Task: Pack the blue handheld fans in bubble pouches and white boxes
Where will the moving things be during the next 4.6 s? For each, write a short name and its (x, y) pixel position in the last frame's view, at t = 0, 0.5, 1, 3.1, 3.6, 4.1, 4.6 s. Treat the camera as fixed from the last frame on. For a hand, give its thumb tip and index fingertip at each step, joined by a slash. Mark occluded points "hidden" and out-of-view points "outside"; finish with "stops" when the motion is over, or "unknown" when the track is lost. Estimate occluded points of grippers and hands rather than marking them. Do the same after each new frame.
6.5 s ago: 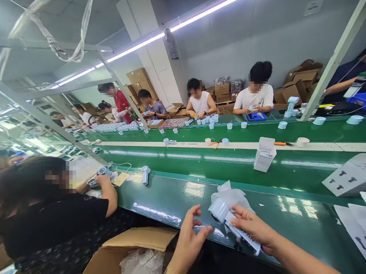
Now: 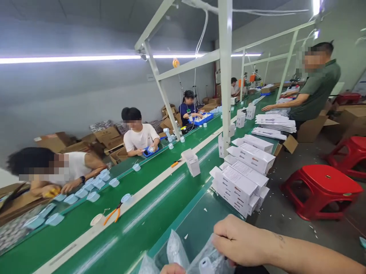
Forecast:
blue handheld fan: (177, 251) (177, 251) (177, 251) hidden (149, 240) (164, 241) (173, 242)
blue handheld fan: (207, 265) (186, 233) (171, 210) hidden hidden hidden hidden
clear bubble pouch: (176, 249) (176, 249) (176, 249) hidden (151, 236) (166, 238) (175, 239)
clear bubble pouch: (209, 260) (188, 230) (173, 207) hidden hidden hidden hidden
white product box: (232, 185) (232, 180) (193, 206) (159, 189) stops
white product box: hidden hidden hidden hidden (191, 201) (187, 222) (195, 228)
right hand: (216, 244)/(229, 253) (217, 183)/(214, 172) (193, 221)/(186, 200) (206, 191)/(204, 183) (193, 212)/(191, 214) (182, 255)/(179, 247) (187, 231)/(173, 218)

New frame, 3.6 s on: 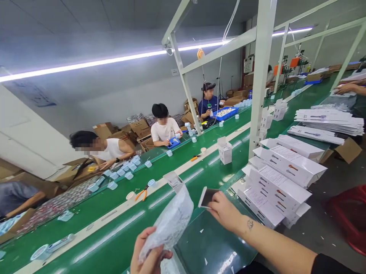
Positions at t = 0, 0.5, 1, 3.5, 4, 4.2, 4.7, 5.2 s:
blue handheld fan: (168, 225) (182, 229) (191, 232) (124, 228) (130, 222) (130, 222) hidden hidden
bubble-wrapped blue fan: (172, 266) (172, 266) (172, 266) (172, 266) (172, 266) (174, 257) (178, 239) (199, 236)
clear bubble pouch: (170, 222) (184, 227) (193, 230) (124, 227) (129, 220) (129, 220) hidden hidden
white product box: (209, 199) (203, 218) (212, 227) (124, 229) (141, 220) stops
white product box: hidden hidden hidden hidden hidden (229, 199) (194, 234) (203, 243)
left hand: (164, 241)/(155, 230) (174, 248)/(170, 236) (180, 251)/(178, 236) unknown
right hand: (210, 208)/(208, 210) (196, 246)/(194, 237) (203, 225)/(190, 209) (142, 238)/(142, 217) unknown

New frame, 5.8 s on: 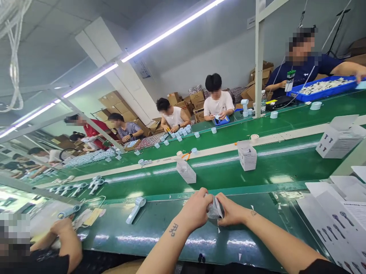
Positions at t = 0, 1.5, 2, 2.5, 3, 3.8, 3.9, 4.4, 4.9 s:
bubble-wrapped blue fan: (213, 209) hidden hidden hidden (131, 193) hidden hidden hidden hidden
blue handheld fan: (136, 209) (136, 209) (136, 209) (121, 240) outside outside outside outside outside
clear bubble pouch: hidden hidden hidden outside outside (135, 263) (137, 259) (150, 260) (144, 239)
white product box: (216, 210) hidden (198, 162) stops
left hand: (202, 211)/(211, 207) outside unknown

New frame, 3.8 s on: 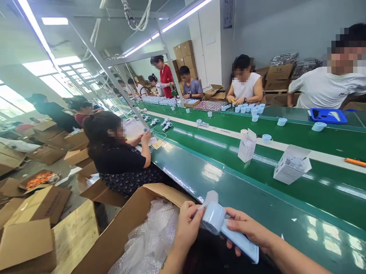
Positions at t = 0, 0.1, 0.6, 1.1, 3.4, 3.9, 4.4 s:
blue handheld fan: (229, 230) (233, 235) (242, 250) (245, 235) hidden hidden (270, 183)
clear bubble pouch: (209, 201) (210, 199) (227, 211) (221, 189) hidden hidden (266, 182)
left hand: (204, 207)/(207, 213) (203, 206)/(205, 206) (223, 205)/(219, 219) (226, 211)/(230, 215) unknown
right hand: (226, 228)/(213, 215) (225, 230)/(217, 213) (244, 252)/(225, 210) (234, 222)/(228, 207) unknown

